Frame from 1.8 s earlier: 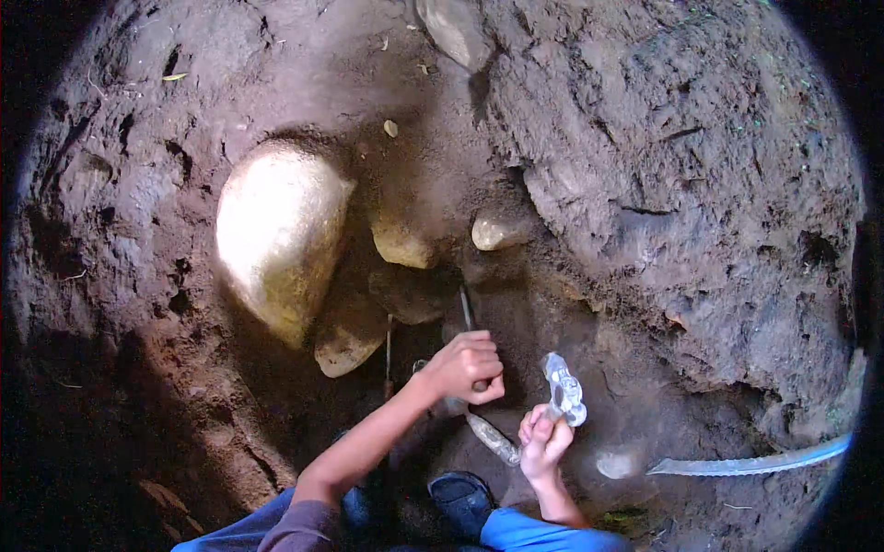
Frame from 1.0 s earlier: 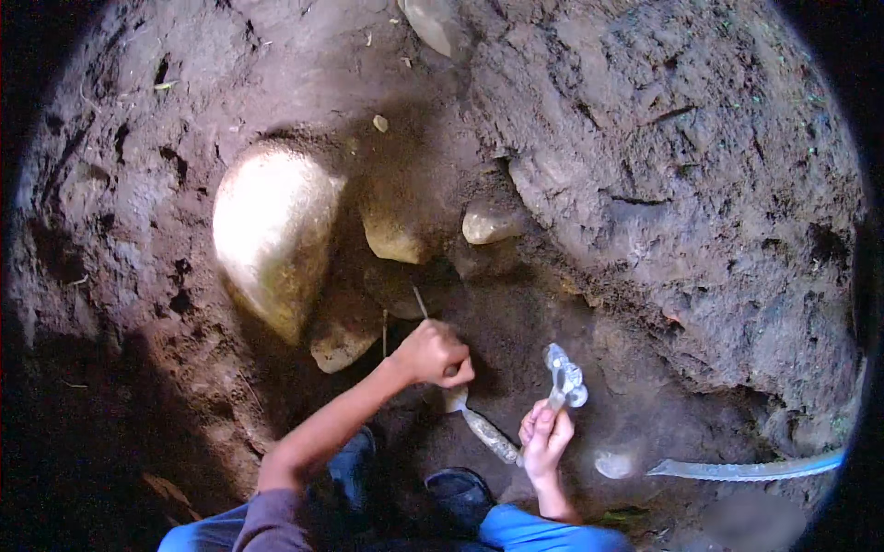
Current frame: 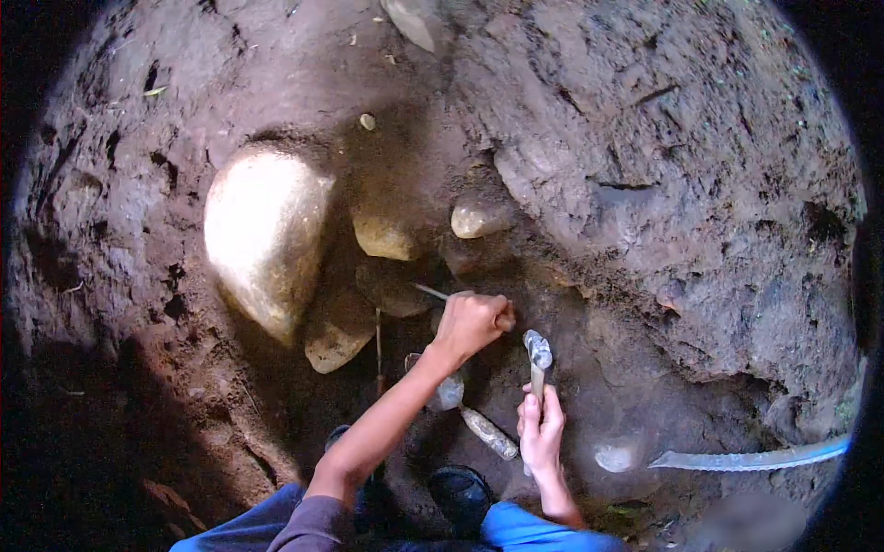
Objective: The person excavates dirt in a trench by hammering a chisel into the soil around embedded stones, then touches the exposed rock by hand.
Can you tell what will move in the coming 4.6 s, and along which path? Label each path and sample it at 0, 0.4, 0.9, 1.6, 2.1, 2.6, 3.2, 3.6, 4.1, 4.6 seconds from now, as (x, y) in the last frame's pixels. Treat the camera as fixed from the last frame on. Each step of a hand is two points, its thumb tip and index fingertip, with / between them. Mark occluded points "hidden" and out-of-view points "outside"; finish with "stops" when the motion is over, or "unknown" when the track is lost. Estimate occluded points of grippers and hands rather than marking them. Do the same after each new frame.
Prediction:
hammer with wooden handle: (536, 386) (535, 388) (537, 389) (533, 395) (536, 408) (521, 399) (528, 405) stops
metal chisel with brown handle: (460, 304) (479, 297) (477, 301) (480, 301) (476, 299) (479, 306) (471, 303) (471, 303) (470, 299) (480, 303)
left hand: (509, 315)/(495, 317) (518, 329)/(504, 316) (508, 341)/(498, 320) (503, 332)/(498, 318) (503, 324)/(495, 311) (507, 339)/(499, 325) (501, 337)/(494, 323) (497, 333)/(491, 319) (504, 329)/(496, 315) (510, 331)/(503, 317)
right hand: (528, 397)/(524, 392) (528, 397)/(523, 394) (532, 396)/(524, 394) (541, 391)/(514, 401) (538, 405)/(515, 402) (527, 399)/(505, 402) (529, 406)/(507, 406) stops

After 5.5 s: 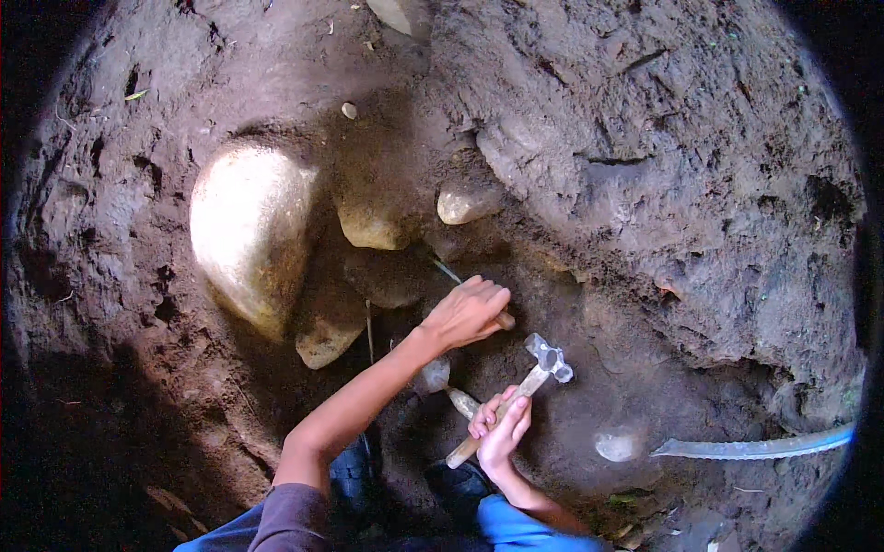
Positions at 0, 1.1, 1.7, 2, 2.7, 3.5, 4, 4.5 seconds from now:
hammer with wooden handle: (521, 393) (516, 387) (540, 409) (496, 385) (526, 385) (521, 387) (500, 371) (488, 357)
metal chisel with brown handle: (472, 293) (470, 292) (473, 292) (470, 287) (451, 288) stops
left hand: (504, 321)/(497, 307) (502, 319)/(494, 305) (500, 316)/(492, 304) (496, 313)/(490, 302) (476, 302)/(461, 305) (479, 287)/(460, 294) (476, 312)/(463, 313) (476, 298)/(460, 299)
right hand: (524, 397)/(504, 399) (531, 393)/(508, 399) (527, 401)/(510, 399) (503, 392)/(486, 399) (528, 390)/(513, 393) (501, 395)/(507, 379) (493, 393)/(504, 380) (480, 375)/(492, 362)

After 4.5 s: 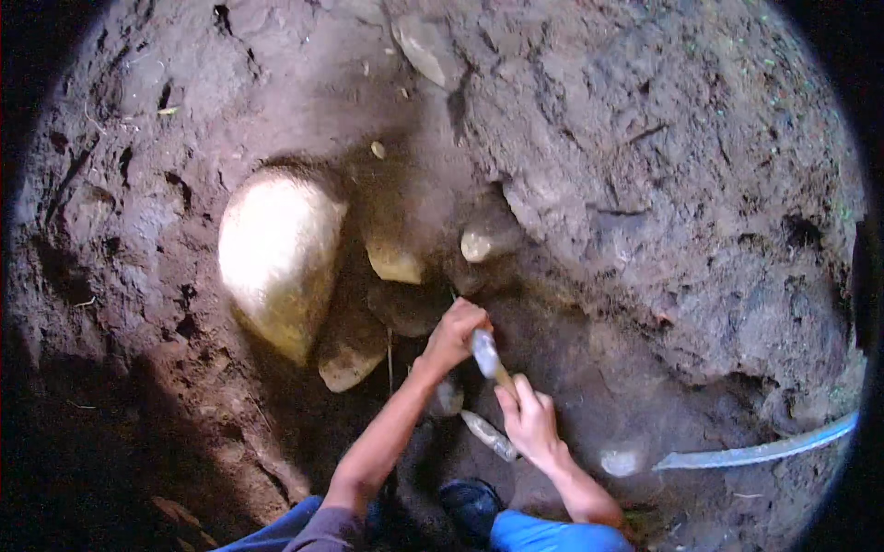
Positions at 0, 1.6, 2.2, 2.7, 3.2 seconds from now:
hammer with wooden handle: (503, 382) (568, 406) (551, 390) stops
metal chisel with brown handle: (466, 315) (461, 385) (446, 328) hidden hidden
left hand: (492, 328)/(478, 330) (498, 387)/(481, 406) (475, 353)/(457, 364) (447, 315)/(436, 303) (447, 298)/(431, 294)
right hand: (497, 398)/(507, 387) (557, 406)/(548, 415) (542, 399)/(552, 392) (516, 408)/(524, 385) (514, 406)/(517, 390)

